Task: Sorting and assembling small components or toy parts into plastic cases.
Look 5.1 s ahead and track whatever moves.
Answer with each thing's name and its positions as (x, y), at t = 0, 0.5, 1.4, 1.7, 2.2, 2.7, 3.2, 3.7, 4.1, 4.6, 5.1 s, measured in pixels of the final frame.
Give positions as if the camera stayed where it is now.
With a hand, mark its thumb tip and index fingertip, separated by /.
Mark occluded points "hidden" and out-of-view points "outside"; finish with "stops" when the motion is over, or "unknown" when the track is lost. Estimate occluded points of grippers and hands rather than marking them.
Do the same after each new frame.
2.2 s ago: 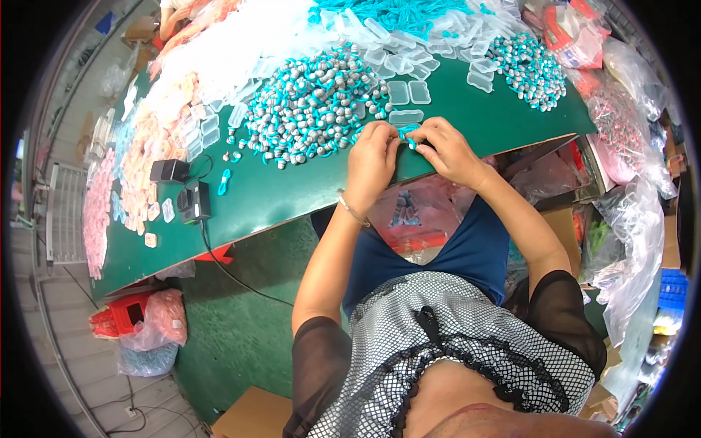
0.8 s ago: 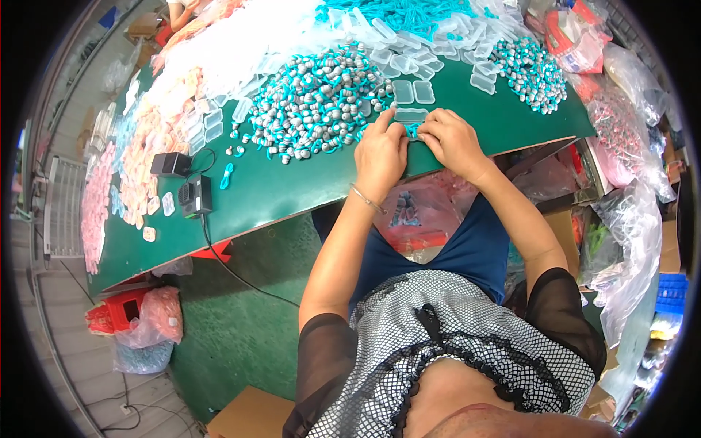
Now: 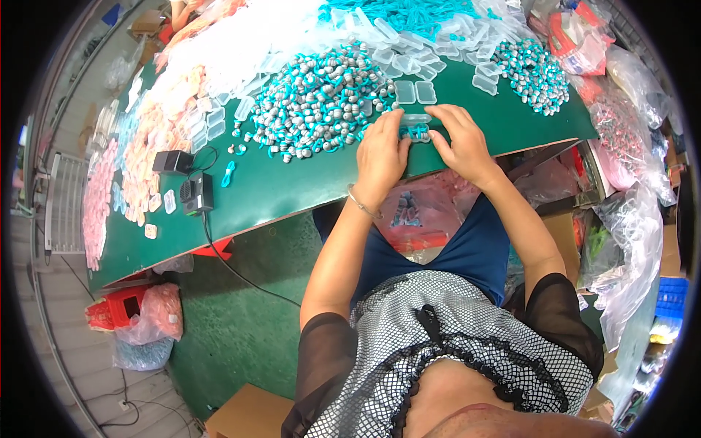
clear case with teal earplugs: (415, 127) (416, 137) (423, 194) (402, 219) hidden hidden hidden hidden hidden hidden hidden
clear hinged plastic case: (415, 92) (415, 92) (415, 92) (415, 92) (415, 92) (419, 97) (430, 116) (432, 122) (431, 123) (427, 135) (408, 156)
left hand: (407, 139)/(401, 110) (411, 144)/(407, 129) (408, 172)/(405, 158) (399, 161)/(397, 154) (407, 151)/(407, 146) (400, 150)/(399, 145) (385, 116)/(384, 110) (418, 130)/(409, 110) (432, 146)/(423, 120) (431, 161)/(420, 135) (410, 183)/(400, 158)
right hand: (433, 132)/(431, 118) (426, 142)/(422, 128) (430, 202)/(428, 186) (413, 229)/(414, 223) (440, 216)/(437, 215) (434, 112)/(428, 102) (421, 141)/(422, 131) (437, 35)/(432, 25) (408, 38)/(389, 14) (421, 73)/(417, 65) (435, 90)/(440, 83)

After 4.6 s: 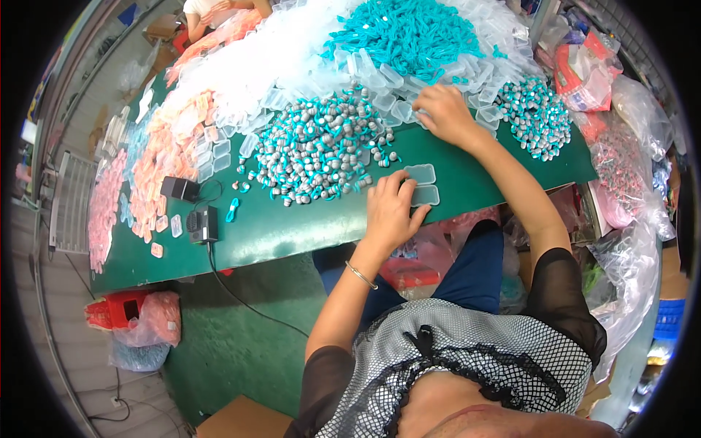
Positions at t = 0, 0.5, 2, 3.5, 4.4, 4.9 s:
clear hinged plastic case: (422, 184) (401, 207) (348, 216) (340, 220) (344, 229) (344, 229)
clear hinged plastic case: hidden (418, 133) (381, 214) (373, 217) stops
clear hinged plastic case: hidden hidden (427, 154) (398, 208) (410, 211) (411, 210)
clear hinged plastic case: hidden hidden hidden (446, 158) (444, 192) (424, 193)
left hand: (425, 209)/(415, 184) (402, 231)/(393, 207) (380, 234)/(378, 218) (376, 234)/(370, 220) (395, 225)/(397, 214) (390, 228)/(392, 216)
right hand: (421, 116)/(418, 109) (433, 138)/(438, 130) (436, 170)/(439, 158) (412, 217)/(409, 211) (452, 177)/(452, 177) (437, 181)/(432, 181)

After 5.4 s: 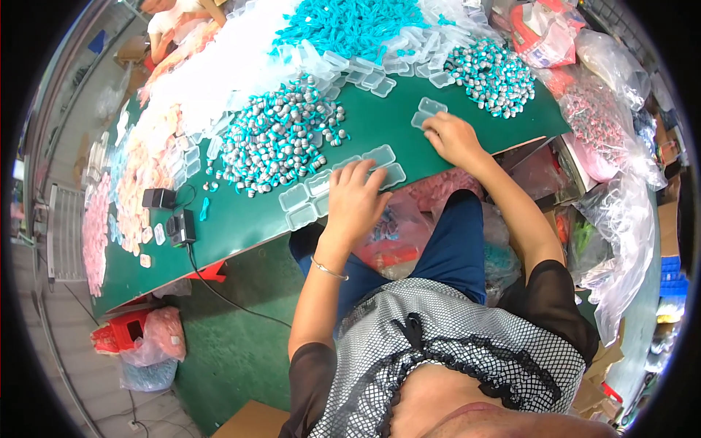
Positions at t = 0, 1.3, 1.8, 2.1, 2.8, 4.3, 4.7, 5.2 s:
clear hinged plastic case: (428, 115) (414, 143) (407, 146) (402, 147) (391, 151) (352, 170) stops
clear hinged plastic case: hidden (434, 101) (434, 133) (429, 136) (422, 145) (386, 161) stops
clear hinged plastic case: hidden (444, 73) (445, 87) (435, 99) (410, 145) stops
clear hinged plastic case: hidden hidden hidden hidden hidden (385, 85) (460, 102) (491, 128)
left hand: (387, 195)/(384, 172) (409, 166)/(411, 142) (430, 170)/(428, 140) (426, 172)/(426, 154) (417, 178)/(420, 162) (390, 86)/(382, 84) (452, 101)/(453, 109) (463, 153)/(459, 130)
right hand: (431, 133)/(427, 127) (443, 114)/(439, 110) (459, 95)/(451, 90) (449, 111)/(448, 112) (406, 99)/(403, 93) (477, 132)/(474, 120) (469, 129)/(469, 118) (500, 148)/(501, 141)

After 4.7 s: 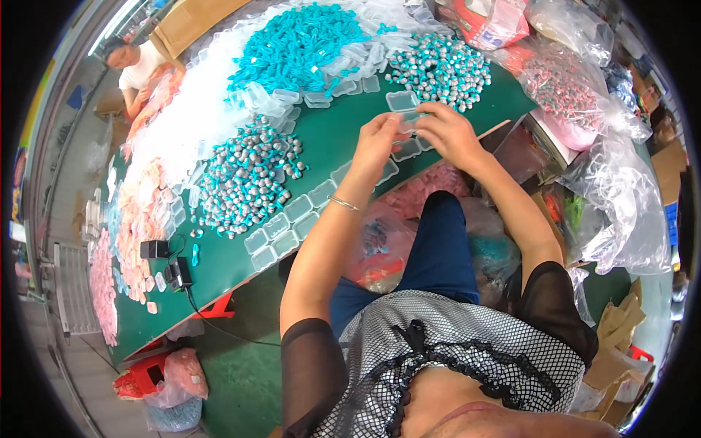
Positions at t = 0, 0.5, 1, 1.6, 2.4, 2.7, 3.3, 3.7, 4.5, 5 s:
clear hinged plastic case: (425, 141) (420, 139) (392, 149) (390, 151) (390, 151) (390, 151) (398, 150) (388, 150) stops
clear hinged plastic case: (404, 111) (444, 128) (412, 136) stops
clear hinged plastic case: hidden hidden hidden (386, 73) (426, 118) (440, 126) stops
clear hinged plastic case: hidden hidden hidden hidden hidden hidden hidden (374, 88) (345, 115) (302, 158)
coiled teal cord: hidden hidden hidden hidden hidden hidden hidden hidden (337, 116) (301, 167)
left hand: (398, 111)/(403, 118) (424, 158)/(415, 137) (398, 169)/(388, 146) (368, 145)/(357, 127) (379, 109)/(377, 101) (365, 131)/(359, 121) (403, 164)/(391, 132) (350, 182)/(340, 165) (327, 170)/(317, 157) (304, 177)/(297, 164)
right hand: (421, 135)/(419, 124) (460, 145)/(459, 138) (427, 139)/(419, 129) (394, 83)/(386, 79) (450, 131)/(447, 123) (463, 142)/(456, 135) (459, 125)/(447, 117) (379, 105)/(375, 96) (357, 127)/(356, 122) (310, 171)/(304, 159)

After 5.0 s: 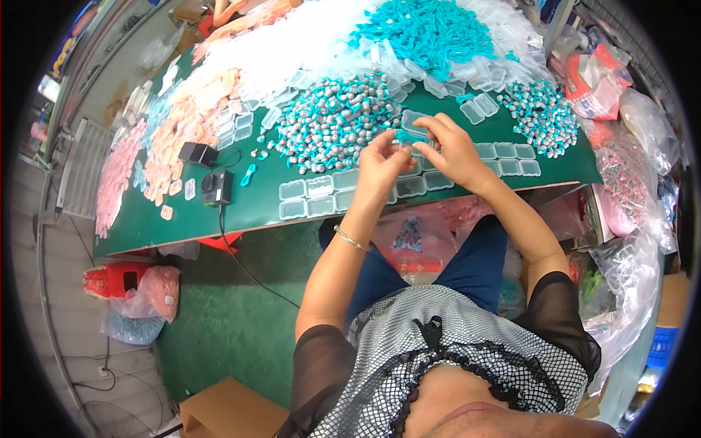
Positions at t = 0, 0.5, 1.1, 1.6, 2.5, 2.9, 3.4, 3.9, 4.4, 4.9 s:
clear hinged plastic case: (414, 129) (307, 172) (274, 202) stops
coiled teal cord: (410, 137) (301, 178) (270, 206) stops
coiled teal cord: (249, 175) (249, 175) (249, 175) (249, 175) (250, 178) (270, 182) (287, 204) (293, 205) stops
bunch of teal cords: hidden hidden hidden hidden hidden hidden hidden hidden (431, 58) (457, 56)
left hand: (408, 147)/(402, 133) (294, 183)/(296, 171) (265, 214)/(255, 204) (268, 213)/(266, 203) (274, 208)/(268, 198) (275, 208)/(273, 200) (274, 207)/(270, 199) (294, 171)/(293, 165) (373, 178)/(373, 172) (394, 160)/(396, 156)
right hand: (419, 144)/(419, 131) (354, 165)/(347, 156) (322, 180)/(317, 176) (299, 181)/(296, 179) (261, 173)/(253, 171) (288, 181)/(281, 174) (303, 207)/(299, 200) (417, 96)/(413, 81) (437, 61)/(423, 51) (451, 58)/(449, 50)

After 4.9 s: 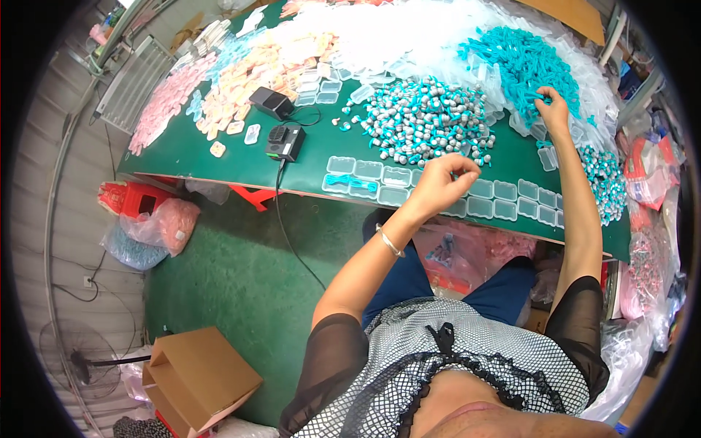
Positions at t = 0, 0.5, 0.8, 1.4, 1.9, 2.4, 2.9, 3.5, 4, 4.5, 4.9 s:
bunch of teal cords: (542, 101) (500, 143) (473, 164) (427, 174) (346, 174) (352, 184) (357, 184) (383, 185) (393, 189) (381, 188) (384, 191)
coiled teal cord: hidden hidden hidden (446, 167) (404, 179) (388, 190) (384, 191) hidden hidden hidden hidden
coiled teal cord: hidden hidden hidden hidden hidden hidden hidden hidden (413, 175) (419, 192) (416, 194)
left hand: (473, 178)/(475, 175) (494, 116)/(504, 123) (466, 138)/(467, 132) (429, 167)/(421, 149) (348, 161)/(338, 148) (347, 171)/(348, 156) (357, 174)/(357, 158) (388, 178)/(383, 158) (405, 181)/(406, 176) (390, 178)/(392, 172) (392, 181)/(396, 175)
right hand: (537, 101)/(537, 92) (507, 152)/(506, 139) (483, 176)/(483, 152) (452, 169)/(450, 160) (412, 184)/(415, 177) (396, 194)/(395, 186) (392, 194)/(392, 190) (396, 173)/(390, 162) (418, 177)/(412, 167) (429, 196)/(431, 189) (426, 198)/(428, 191)

